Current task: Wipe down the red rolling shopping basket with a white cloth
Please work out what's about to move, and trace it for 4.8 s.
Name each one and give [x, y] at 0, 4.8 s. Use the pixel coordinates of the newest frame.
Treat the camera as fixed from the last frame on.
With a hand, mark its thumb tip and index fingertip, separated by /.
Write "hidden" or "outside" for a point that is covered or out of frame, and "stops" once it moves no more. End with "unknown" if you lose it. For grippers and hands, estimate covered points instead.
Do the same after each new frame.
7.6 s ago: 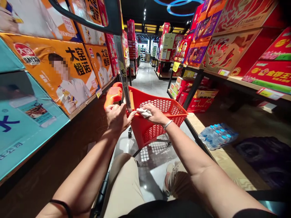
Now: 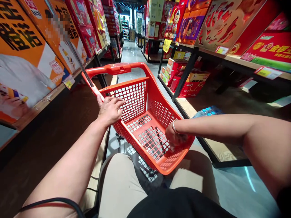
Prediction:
left hand: [121, 108]/[126, 103] [126, 102]/[122, 97]

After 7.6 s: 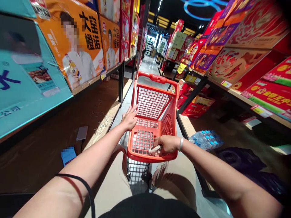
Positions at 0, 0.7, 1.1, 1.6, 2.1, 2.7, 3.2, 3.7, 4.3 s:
red rolling shopping basket: [152, 120] [160, 116] [161, 113] [161, 106] [156, 104] [154, 105] [155, 106] [153, 109] [150, 110]
white cloth: [155, 148] [181, 145] [188, 116] [166, 121] [159, 124] [156, 129] [158, 134] [152, 116] [147, 101]
left hand: [136, 118]/[140, 110] [158, 127]/[156, 118] [146, 109]/[144, 95] [154, 108]/[150, 101] [152, 119]/[152, 108] [155, 149]/[154, 122] [150, 133]/[149, 125] [149, 123]/[143, 111] [138, 108]/[131, 102]
right hand: [158, 155]/[153, 152] [180, 146]/[177, 147] [186, 120]/[185, 114] [164, 122]/[163, 118] [161, 126]/[159, 116] [165, 130]/[163, 114] [160, 149]/[153, 122] unknown

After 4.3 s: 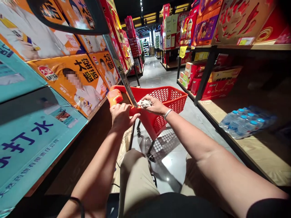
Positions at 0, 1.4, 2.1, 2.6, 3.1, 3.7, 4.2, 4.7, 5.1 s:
red rolling shopping basket: [151, 110] [167, 105] [165, 105] [163, 105] [163, 107] [164, 106] [160, 106] stops
white cloth: [145, 104] [154, 98] [152, 104] [150, 108] [160, 112] [165, 106] [193, 105] [164, 120] [173, 109]
left hand: [138, 113]/[132, 109] [143, 100]/[142, 98] [140, 102]/[139, 100] [139, 102]/[138, 100] [140, 104]/[136, 97] [156, 110]/[155, 103] [155, 113]/[154, 102] [150, 113]/[153, 104] [164, 108]/[163, 102]
right hand: [141, 109]/[140, 103] [152, 103]/[152, 93] [152, 110]/[148, 104] [150, 117]/[144, 116] [159, 120]/[154, 119] [162, 115]/[159, 110] [191, 108]/[191, 100] [161, 124]/[157, 123] [169, 116]/[166, 113]

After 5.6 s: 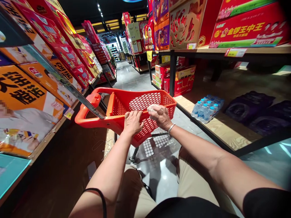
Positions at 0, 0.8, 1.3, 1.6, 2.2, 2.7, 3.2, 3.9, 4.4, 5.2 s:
red rolling shopping basket: [134, 115] [131, 116] [129, 116] [128, 116] [123, 118] [122, 121] [119, 120] [120, 118] [119, 114] [119, 114]
white cloth: [154, 110] [168, 107] [154, 123] [158, 122] [161, 113] [142, 119] [147, 118] [162, 113] [156, 123] [156, 112]
left hand: [144, 120]/[142, 112] [142, 123]/[142, 114] [135, 123]/[135, 116] [134, 125]/[134, 117] [131, 127]/[131, 120] [129, 129]/[129, 121] [143, 129]/[142, 117] [138, 124]/[138, 118] [142, 123]/[145, 115] [141, 121]/[145, 114]
right hand: [153, 117]/[148, 113] [168, 111]/[164, 104] [155, 127]/[151, 127] [158, 127]/[154, 125] [159, 120]/[156, 115] [146, 122]/[138, 119] [151, 120]/[144, 113] [161, 117]/[158, 110] [156, 129]/[151, 129] [156, 116]/[152, 110]

